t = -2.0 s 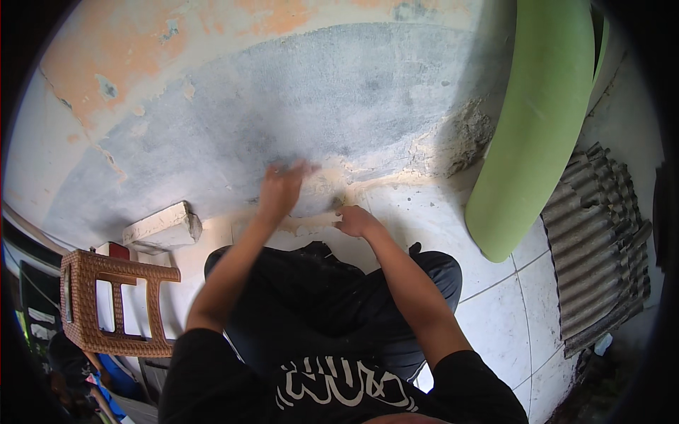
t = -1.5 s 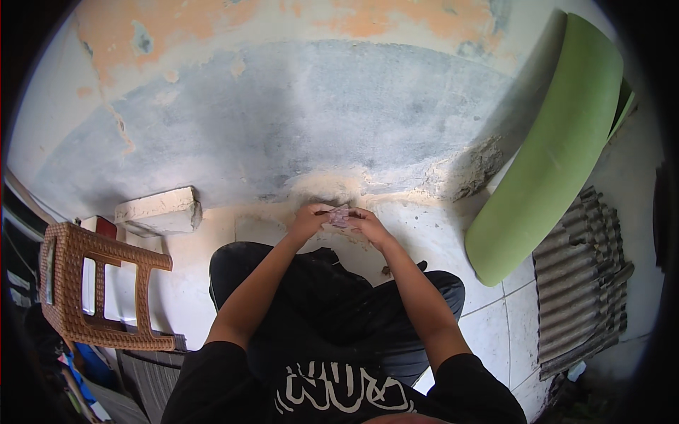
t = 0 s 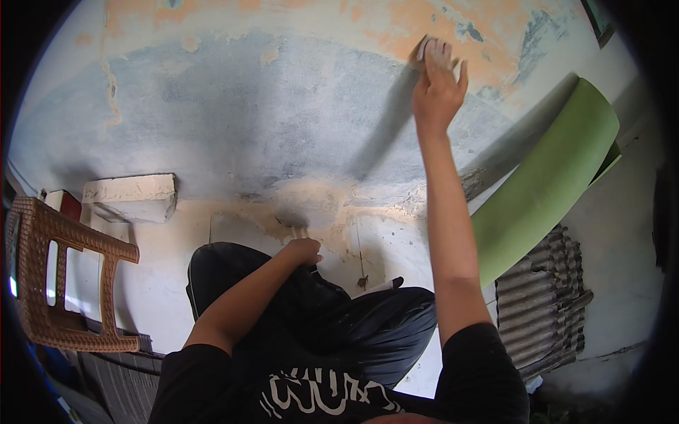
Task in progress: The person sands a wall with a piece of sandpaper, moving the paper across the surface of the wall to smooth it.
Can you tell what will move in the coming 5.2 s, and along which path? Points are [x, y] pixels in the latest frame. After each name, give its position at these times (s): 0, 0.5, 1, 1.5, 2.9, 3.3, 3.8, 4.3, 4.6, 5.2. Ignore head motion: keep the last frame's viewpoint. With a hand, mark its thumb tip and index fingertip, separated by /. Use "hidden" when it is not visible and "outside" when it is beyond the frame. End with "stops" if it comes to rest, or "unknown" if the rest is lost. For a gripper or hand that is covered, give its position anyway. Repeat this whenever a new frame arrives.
small reddish piece of sandpaper: [430, 50] [433, 65] [415, 57] [392, 102] [436, 75] [434, 61] [414, 98] [448, 50] [410, 99] [442, 26]
right hand: [426, 67]/[424, 48] [434, 82]/[428, 58] [416, 71]/[411, 51] [398, 115]/[386, 97] [436, 90]/[430, 72] [433, 74]/[433, 58] [420, 110]/[414, 93] [444, 65]/[443, 50] [412, 111]/[408, 93] [440, 40]/[437, 21]

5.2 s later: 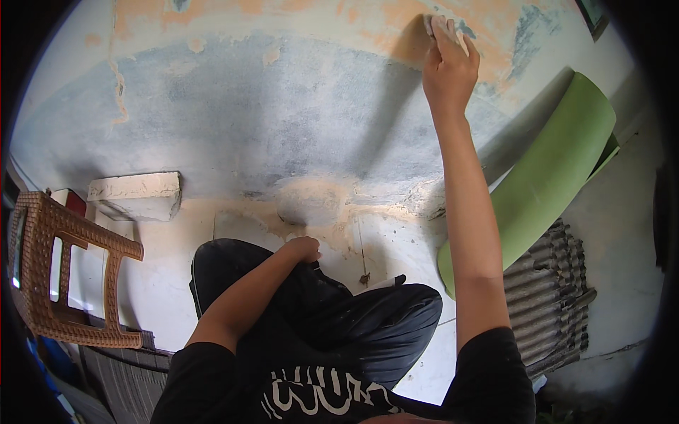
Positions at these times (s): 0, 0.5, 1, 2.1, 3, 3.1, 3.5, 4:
small reddish piece of sandpaper: [436, 25] [387, 95] [413, 23] [407, 19] [407, 52] [423, 16] [380, 58] [378, 77]
right hand: [435, 39]/[431, 21] [393, 105]/[385, 90] [413, 38]/[411, 14] [412, 37]/[401, 19] [418, 65]/[399, 49] [428, 32]/[410, 13] [390, 71]/[375, 55] [392, 86]/[371, 74]

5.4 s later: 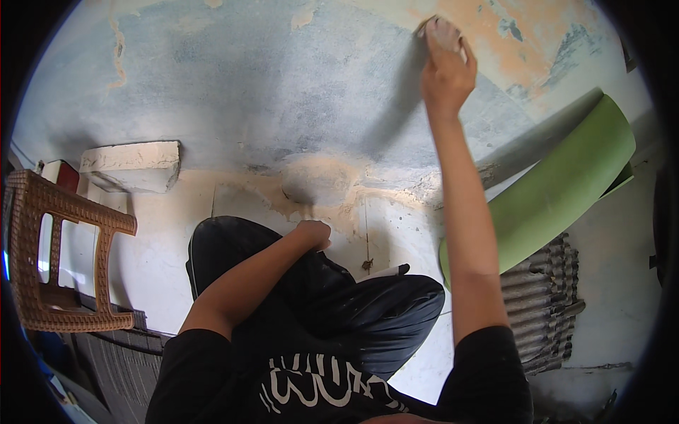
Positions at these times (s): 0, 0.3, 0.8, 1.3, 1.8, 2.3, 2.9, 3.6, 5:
small reddish piece of sandpaper: [434, 30] [393, 88] [426, 39] [375, 113] [439, 68] [393, 125] [369, 202] [336, 192] [349, 207]
left hand: [327, 246]/[319, 239] [324, 243]/[314, 237] [322, 243]/[315, 237] [326, 244]/[319, 238] [323, 244]/[315, 237] [325, 244]/[316, 238] [337, 232]/[333, 224] [333, 194]/[328, 199] [354, 209]/[355, 197]
right hand: [435, 47]/[424, 25] [400, 98]/[386, 85] [436, 56]/[417, 34] [381, 121]/[368, 108] [443, 83]/[429, 63] [396, 131]/[390, 119] [375, 198]/[371, 195] [358, 197]/[358, 193] [367, 212]/[365, 198]

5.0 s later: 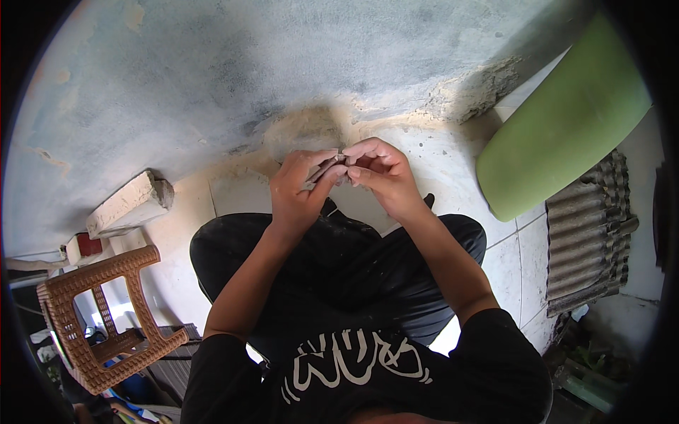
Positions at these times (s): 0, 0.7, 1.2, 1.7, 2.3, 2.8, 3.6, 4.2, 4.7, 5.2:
small reddish piece of sandpaper: [331, 170] [340, 201] [340, 204] [342, 205] [342, 207] [345, 210] [338, 200] [344, 198] [339, 205] [339, 200]
left hand: [338, 169]/[334, 155] [339, 175]/[336, 156] [340, 179]/[340, 161] [341, 182]/[340, 164] [344, 186]/[349, 169] [346, 188]/[352, 165] [338, 194]/[358, 166] [340, 188]/[358, 152] [339, 190]/[357, 166] [335, 191]/[358, 160]
right hand: [354, 169]/[347, 152] [366, 166]/[354, 150] [369, 170]/[355, 159] [371, 172]/[356, 159] [379, 167]/[365, 163] [379, 167]/[363, 160] [384, 163]/[370, 158] [389, 158]/[372, 146] [391, 161]/[376, 153] [384, 160]/[371, 151]

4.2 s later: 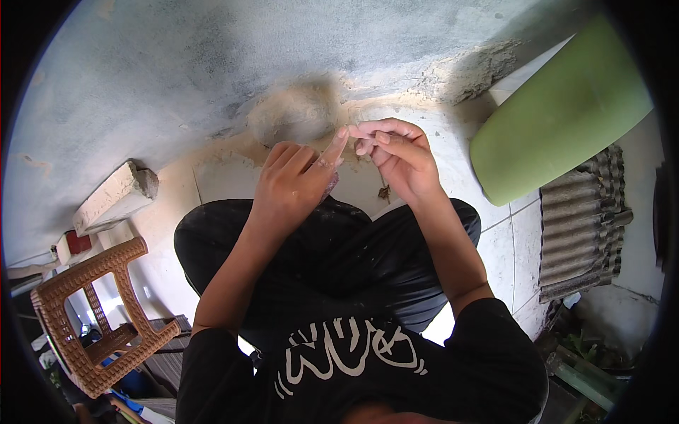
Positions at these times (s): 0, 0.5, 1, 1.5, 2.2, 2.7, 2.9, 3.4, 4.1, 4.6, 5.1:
small reddish piece of sandpaper: [332, 182] [327, 190] [327, 184] [329, 184] [336, 200] [336, 203] [327, 196] [329, 196] [335, 201] [326, 181] [332, 152]
left hand: [328, 171]/[346, 133] [326, 173]/[345, 147] [322, 175]/[346, 141] [324, 172]/[345, 127] [340, 177]/[356, 139] [346, 175]/[347, 136] [335, 165]/[336, 130] [330, 164]/[330, 129] [334, 174]/[343, 142] [325, 154]/[321, 128] [328, 152]/[330, 146]
right hand: [380, 138]/[362, 126] [383, 142]/[366, 133] [375, 141]/[360, 131] [379, 135]/[360, 121] [365, 142]/[356, 121] [361, 134]/[362, 118] [371, 128]/[371, 117] [376, 128]/[365, 103] [368, 138]/[357, 118] [362, 129]/[351, 118] [331, 158]/[335, 156]

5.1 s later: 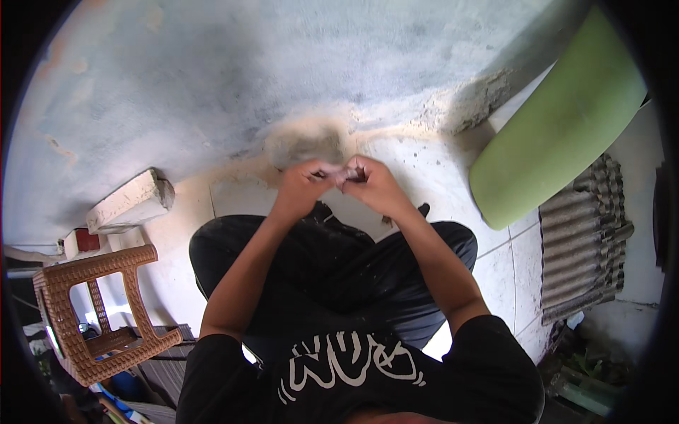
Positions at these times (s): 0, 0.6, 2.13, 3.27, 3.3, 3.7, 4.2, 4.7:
small reddish piece of sandpaper: [342, 175] [350, 157] hidden [243, 6] [252, 13] [259, 30] [266, 51] hidden
left hand: [338, 175]/[339, 170] [333, 184]/[327, 181] [349, 208]/[341, 199] [348, 212]/[341, 203] stops
right hand: [340, 180]/[344, 179] [344, 159]/[342, 148] unknown

